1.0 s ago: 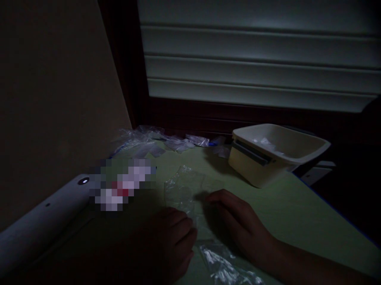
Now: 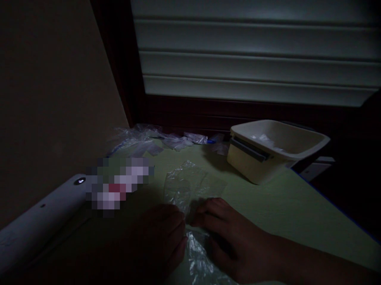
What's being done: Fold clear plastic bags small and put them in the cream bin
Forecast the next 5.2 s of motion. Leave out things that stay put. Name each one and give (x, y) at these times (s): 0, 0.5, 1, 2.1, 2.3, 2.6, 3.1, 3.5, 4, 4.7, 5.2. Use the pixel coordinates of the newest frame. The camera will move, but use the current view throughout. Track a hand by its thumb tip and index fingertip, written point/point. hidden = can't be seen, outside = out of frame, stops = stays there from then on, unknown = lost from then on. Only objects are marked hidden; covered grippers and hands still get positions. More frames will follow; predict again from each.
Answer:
clear plastic bag: (190, 220) (190, 220) (190, 220) (192, 217) (193, 218) (193, 218) (194, 215) (194, 215) (192, 215) (189, 208) (190, 210)
left hand: (184, 232)/(185, 239) (183, 235)/(186, 239) (184, 235)/(185, 242) (190, 239)/(186, 243) (190, 237)/(187, 241) (191, 242)/(185, 246) (189, 237)/(191, 239) (191, 250)/(188, 246) (186, 246)/(186, 246) (188, 243)/(186, 247) (186, 245)/(182, 249)
right hand: (215, 247)/(188, 234) (204, 247)/(188, 239) (200, 275)/(188, 250) (201, 227)/(197, 230) (201, 223)/(199, 222) (202, 220)/(205, 224) (204, 220)/(195, 208) (208, 218)/(196, 206) (202, 222)/(194, 220) (208, 256)/(190, 237) (201, 226)/(192, 224)

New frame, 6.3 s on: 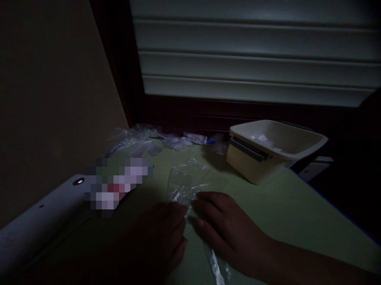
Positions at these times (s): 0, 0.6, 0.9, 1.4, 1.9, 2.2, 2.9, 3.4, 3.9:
clear plastic bag: (190, 212) (188, 212) (186, 212) (187, 206) (187, 210) (187, 211) (190, 210) (190, 207) (191, 199)
left hand: (183, 231)/(188, 230) (180, 232)/(181, 235) (177, 217)/(174, 225) (184, 226)/(184, 232) (183, 224)/(183, 233) (177, 224)/(182, 233) (174, 223)/(179, 238) stops
right hand: (199, 222)/(190, 207) (200, 222)/(190, 207) (205, 224)/(189, 207) (213, 249)/(185, 221) (205, 244)/(190, 232) (201, 232)/(193, 233) (202, 234)/(199, 239) (200, 232)/(194, 237) (200, 231)/(200, 240)

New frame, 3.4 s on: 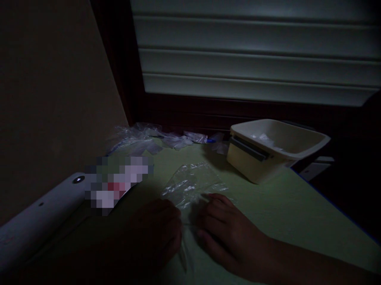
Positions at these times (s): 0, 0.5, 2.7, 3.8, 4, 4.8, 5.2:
clear plastic bag: (189, 206) (191, 198) (193, 194) (193, 191) (191, 189) (188, 190) (186, 193)
right hand: (200, 231)/(194, 236) (200, 230)/(199, 240) (199, 223)/(198, 230) (201, 226)/(186, 228) (205, 223)/(189, 227) (196, 225)/(194, 224) (198, 226)/(189, 216)

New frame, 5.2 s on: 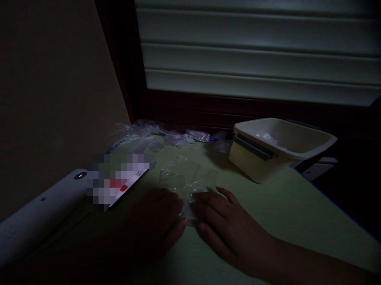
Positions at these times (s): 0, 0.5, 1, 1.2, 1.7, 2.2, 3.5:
clear plastic bag: (188, 192) (188, 195) (188, 198) (188, 198) (188, 203) (189, 209) (193, 225)
left hand: (182, 215)/(182, 215) (185, 215)/(184, 218) (184, 219)/(182, 223) (183, 220)/(182, 223) (182, 218)/(180, 222) (176, 205)/(182, 201) (181, 209)/(185, 208)
right hand: (200, 224)/(191, 214) (201, 226)/(191, 215) (201, 226)/(193, 221) (200, 226)/(191, 214) (201, 224)/(194, 220) (201, 224)/(196, 224) (206, 210)/(201, 214)

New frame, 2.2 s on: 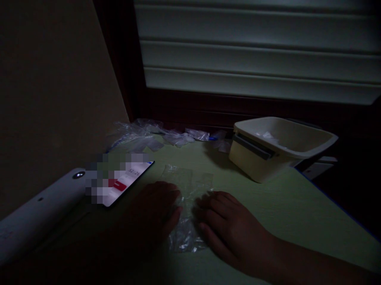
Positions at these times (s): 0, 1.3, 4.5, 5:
clear plastic bag: (188, 209) (192, 225) (193, 220) (192, 228)
right hand: (200, 224)/(195, 224) (206, 209)/(201, 213) (212, 188)/(211, 191) (210, 193)/(209, 189)

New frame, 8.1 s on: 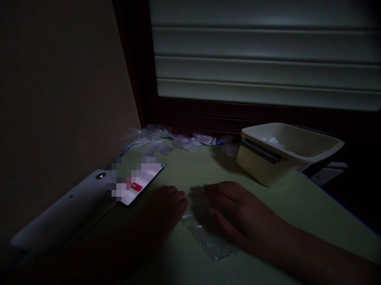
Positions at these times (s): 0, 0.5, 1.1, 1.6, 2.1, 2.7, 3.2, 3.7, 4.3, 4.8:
clear plastic bag: (205, 226) (207, 237) (215, 223) (216, 223) (216, 215) (212, 210) (213, 212) (214, 215) (208, 216) (210, 218)
left hand: (176, 205)/(184, 208) (177, 207)/(183, 207) (177, 205)/(184, 206) (186, 203)/(191, 190) (186, 199)/(189, 194) (187, 197)/(188, 186) (181, 195)/(185, 199) (182, 201)/(191, 208) (182, 202)/(188, 212) unknown
right hand: (211, 209)/(198, 200) (193, 221)/(187, 206) (233, 199)/(228, 207) (224, 189)/(227, 193) (230, 183)/(233, 187) (225, 192)/(228, 194) (228, 191)/(227, 190) (246, 197)/(233, 188) (224, 247)/(203, 210) (223, 246)/(204, 209)

